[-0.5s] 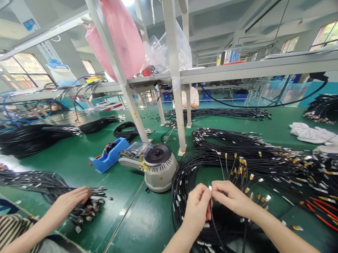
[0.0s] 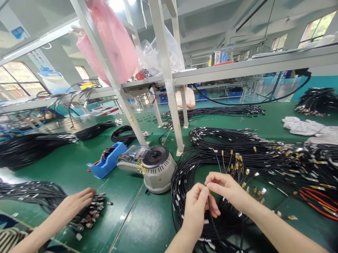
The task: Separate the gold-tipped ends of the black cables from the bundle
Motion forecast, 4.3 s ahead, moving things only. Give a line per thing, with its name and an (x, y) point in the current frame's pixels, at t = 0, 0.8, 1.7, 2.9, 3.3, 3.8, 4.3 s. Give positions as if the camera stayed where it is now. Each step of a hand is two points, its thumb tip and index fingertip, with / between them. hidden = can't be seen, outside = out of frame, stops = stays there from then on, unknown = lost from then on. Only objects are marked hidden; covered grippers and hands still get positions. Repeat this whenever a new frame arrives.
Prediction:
left hand: (206, 185)/(209, 196) (209, 190)/(207, 196) (206, 186)/(210, 193) (204, 188)/(209, 198) (206, 190)/(208, 200) (215, 192)/(212, 195) (219, 188)/(212, 191)
right hand: (208, 182)/(210, 188) (206, 180)/(209, 185) (206, 180)/(211, 187) (209, 187)/(205, 188) (214, 194)/(205, 187) (209, 184)/(213, 192) outside/(223, 233)

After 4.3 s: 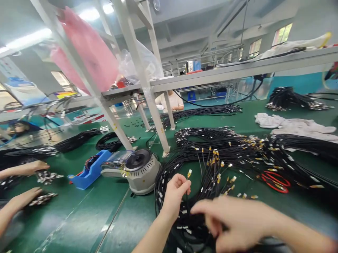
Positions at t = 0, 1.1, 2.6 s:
left hand: (191, 180)/(186, 183) (212, 207)/(210, 189) (220, 233)/(214, 196)
right hand: (214, 234)/(190, 215) outside/(227, 236) (251, 233)/(247, 224)

